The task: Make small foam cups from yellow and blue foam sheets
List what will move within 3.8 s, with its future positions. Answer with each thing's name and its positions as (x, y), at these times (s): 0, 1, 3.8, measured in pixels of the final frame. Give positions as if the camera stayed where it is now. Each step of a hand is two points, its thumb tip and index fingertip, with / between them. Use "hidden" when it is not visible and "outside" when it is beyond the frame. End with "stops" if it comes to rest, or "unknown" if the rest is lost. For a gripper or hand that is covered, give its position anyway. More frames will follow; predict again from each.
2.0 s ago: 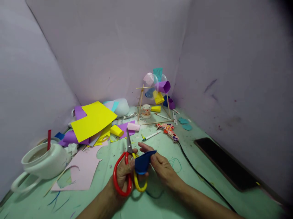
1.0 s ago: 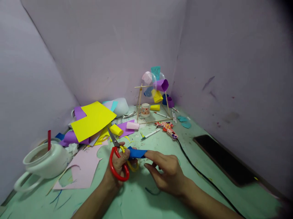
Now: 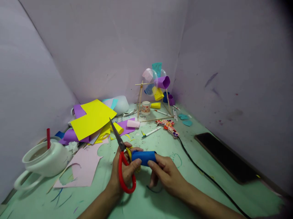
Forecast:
scissors with red and yellow handles: (125, 155) (129, 157) (135, 165)
blue foam cup: (144, 158) (145, 159) (159, 152)
left hand: (140, 159)/(129, 146) (138, 154)/(143, 153) (130, 174)/(137, 157)
right hand: (145, 162)/(143, 167) (149, 181)/(144, 142) (151, 158)/(155, 145)

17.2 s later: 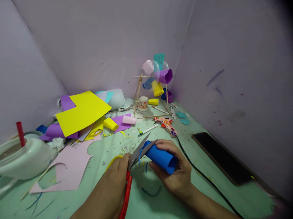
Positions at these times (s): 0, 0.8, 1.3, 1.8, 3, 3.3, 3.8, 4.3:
scissors with red and yellow handles: hidden (131, 168) (128, 167) (128, 167) (111, 157) (115, 157) (122, 157) (123, 156)
blue foam cup: (160, 158) (160, 159) (160, 159) (158, 160) (162, 144) (162, 149) (147, 162) (142, 160)
right hand: (153, 161)/(158, 148) (151, 162)/(156, 149) (152, 164)/(155, 150) (152, 165)/(153, 151) (157, 151)/(158, 137) (154, 156)/(157, 141) (139, 181)/(145, 155) (144, 171)/(151, 144)

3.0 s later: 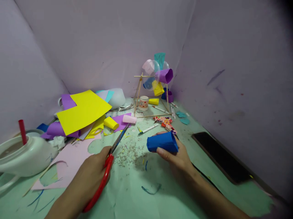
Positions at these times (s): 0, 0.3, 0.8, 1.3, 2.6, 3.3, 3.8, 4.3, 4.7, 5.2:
scissors with red and yellow handles: (111, 156) (115, 156) (121, 157) (122, 155) (112, 150) (110, 143) (101, 152) stops
blue foam cup: (162, 143) (161, 147) (147, 160) (142, 158) (146, 147) (146, 148) (139, 162) (138, 164) (139, 155) (133, 165)
left hand: (109, 159)/(115, 155) (124, 157)/(122, 154) (131, 154)/(129, 150) (131, 151)/(129, 149) (121, 143)/(122, 148) (118, 151)/(114, 145) (126, 167)/(138, 164) (120, 159)/(125, 157) (115, 139)/(127, 138) (118, 142)/(129, 138)
right hand: (157, 149)/(157, 136) (153, 155)/(157, 140) (139, 178)/(144, 154) (144, 169)/(151, 143) (147, 148)/(143, 151) (148, 148)/(147, 148) (142, 156)/(144, 159) (140, 157)/(141, 162) (140, 155)/(135, 158) (131, 171)/(127, 175)

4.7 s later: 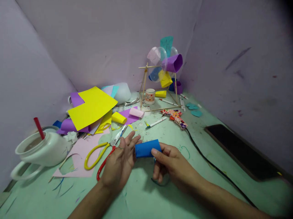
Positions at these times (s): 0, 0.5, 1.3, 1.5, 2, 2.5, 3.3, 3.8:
blue foam cup: (147, 149) (142, 159) (140, 153) (132, 149) (127, 143) (125, 144) (129, 146) (130, 146)
floral patterned hot glue gun: (174, 116) (174, 116) (174, 116) (174, 116) (174, 116) (178, 112) (165, 157) (163, 160)
left hand: (122, 134)/(134, 132) (125, 136)/(136, 132) (137, 167)/(141, 142) (136, 157)/(136, 141) (128, 145)/(127, 135) (125, 149)/(127, 136) (132, 156)/(132, 140) (136, 159)/(135, 142)
right hand: (148, 149)/(144, 152) (140, 165)/(136, 168) (194, 129)/(194, 118) (240, 136)/(235, 136) (197, 114)/(194, 114) (174, 115)/(174, 117) (167, 169)/(158, 157) (166, 172)/(160, 164)

